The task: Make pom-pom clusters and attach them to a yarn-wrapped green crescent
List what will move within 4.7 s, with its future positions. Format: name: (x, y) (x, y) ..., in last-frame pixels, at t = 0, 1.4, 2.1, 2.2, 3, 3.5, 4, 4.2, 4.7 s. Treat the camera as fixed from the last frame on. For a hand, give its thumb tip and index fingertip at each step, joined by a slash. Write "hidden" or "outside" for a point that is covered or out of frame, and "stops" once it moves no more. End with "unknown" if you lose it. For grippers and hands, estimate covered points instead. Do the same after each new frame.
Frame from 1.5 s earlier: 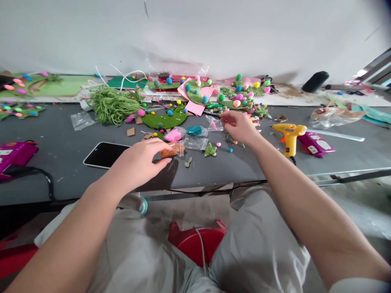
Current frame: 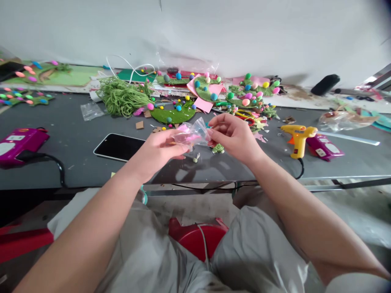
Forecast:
clear plastic bag of light pink clay: (193, 133) (191, 142) (193, 140) (193, 142) (194, 139) (194, 140) (197, 135) stops
small pink-to-lavender lump of clay: hidden hidden hidden hidden hidden hidden (205, 129) (203, 133) (213, 121)
left hand: (194, 145)/(193, 137) (198, 145)/(195, 135) (199, 142)/(197, 141) (198, 144)/(197, 145) (195, 144)/(192, 134) (197, 140)/(194, 130) (197, 135)/(190, 133) (198, 138)/(192, 135) (196, 136)/(188, 133)
right hand: (206, 131)/(211, 130) (197, 146)/(194, 142) (196, 144)/(193, 140) (194, 146)/(192, 142) (198, 140)/(199, 139) (199, 141)/(198, 144) (203, 130)/(204, 132) (201, 139)/(198, 135) (212, 120)/(213, 126)

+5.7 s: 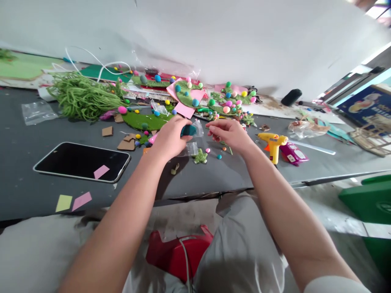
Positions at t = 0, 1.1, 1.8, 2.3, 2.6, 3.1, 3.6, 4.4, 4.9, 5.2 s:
small pink-to-lavender lump of clay: (208, 126) hidden hidden hidden hidden (203, 129) (203, 128) (197, 129) (200, 125) (199, 128)
left hand: (189, 137)/(193, 126) (192, 135)/(198, 126) (195, 141)/(198, 127) (181, 134)/(190, 121) (192, 131)/(200, 124) (206, 132)/(206, 128) (207, 131)/(201, 132) (203, 130)/(197, 134) (206, 132)/(205, 132) (207, 135)/(201, 138)
right hand: (207, 125)/(207, 130) (201, 132)/(200, 130) (197, 134)/(201, 137) (212, 118)/(217, 130) (208, 128)/(203, 126) (203, 123)/(196, 123) (201, 122)/(205, 133) (196, 129)/(194, 128) (202, 126)/(198, 121) (202, 126)/(201, 130)

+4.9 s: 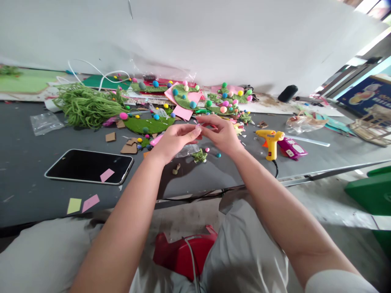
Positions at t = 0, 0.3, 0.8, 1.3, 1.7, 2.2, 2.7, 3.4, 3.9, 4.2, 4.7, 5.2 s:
left hand: (203, 132)/(203, 132) (205, 134)/(199, 138) (206, 140)/(203, 137) (208, 143)/(203, 135) (206, 138)/(200, 138) (206, 137)/(199, 139) (206, 137)/(199, 139) (207, 138)/(201, 134) (207, 139)/(201, 135) (207, 136)/(199, 139) (206, 136)/(197, 140) (204, 135)/(199, 138)
right hand: (199, 127)/(195, 122) (200, 126)/(199, 131) (196, 132)/(195, 133) (198, 130)/(195, 125) (204, 121)/(203, 123) (202, 121)/(204, 126) (201, 123)/(203, 127) (202, 123)/(202, 124) (201, 121)/(201, 125) (198, 125)/(200, 129) (199, 122)/(201, 129) (198, 125)/(198, 128)

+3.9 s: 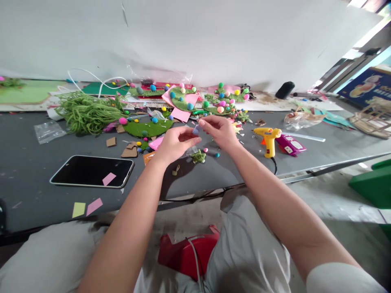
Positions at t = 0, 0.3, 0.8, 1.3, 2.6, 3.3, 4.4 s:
right hand: (197, 123)/(198, 126) (195, 126)/(198, 130) (195, 124)/(198, 130) (195, 126)/(195, 129) (195, 124)/(197, 126) (190, 132)/(191, 129) (193, 123)/(193, 126)

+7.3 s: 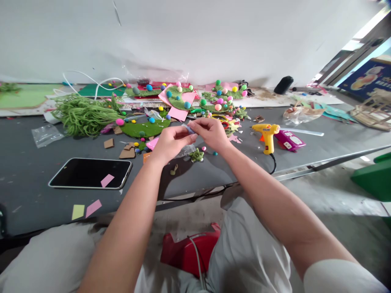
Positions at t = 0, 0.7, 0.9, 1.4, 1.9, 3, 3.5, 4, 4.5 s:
left hand: (199, 137)/(196, 136) (200, 141)/(197, 134) (198, 139)/(196, 131) (199, 136)/(194, 136) (200, 140)/(197, 133) (200, 138)/(195, 134) (199, 138)/(194, 136) (201, 142)/(198, 132) (191, 124)/(194, 135)
right hand: (189, 123)/(189, 129) (188, 129)/(187, 131) (189, 126)/(188, 126) (189, 124)/(191, 130) (186, 132)/(187, 132) (189, 125)/(189, 126) (185, 131)/(185, 134) (187, 129)/(189, 125) (188, 129)/(186, 132)

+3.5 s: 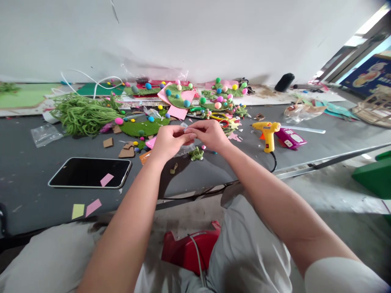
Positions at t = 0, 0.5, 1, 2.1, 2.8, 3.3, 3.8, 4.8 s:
small pink-to-lavender lump of clay: (186, 129) (189, 129) (190, 127) (198, 121) (191, 132) (199, 131) (211, 134) (212, 139)
left hand: (198, 137)/(193, 135) (200, 140)/(198, 131) (190, 122)/(193, 134) (167, 105)/(193, 121) (197, 141)/(197, 123) (203, 140)/(203, 125) (215, 135)/(211, 132) (213, 136)/(211, 132)
right hand: (184, 130)/(185, 133) (186, 128)/(188, 124) (188, 128)/(186, 131) (200, 113)/(198, 119) (195, 116)/(193, 134) (196, 119)/(204, 137) (212, 135)/(212, 142) (224, 138)/(221, 137)

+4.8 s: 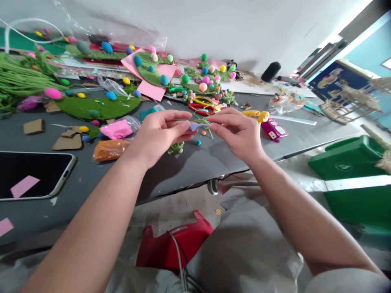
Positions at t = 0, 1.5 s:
left hand: (194, 123)/(192, 118) (204, 138)/(195, 119)
right hand: (208, 126)/(204, 124) (198, 119)/(201, 120)

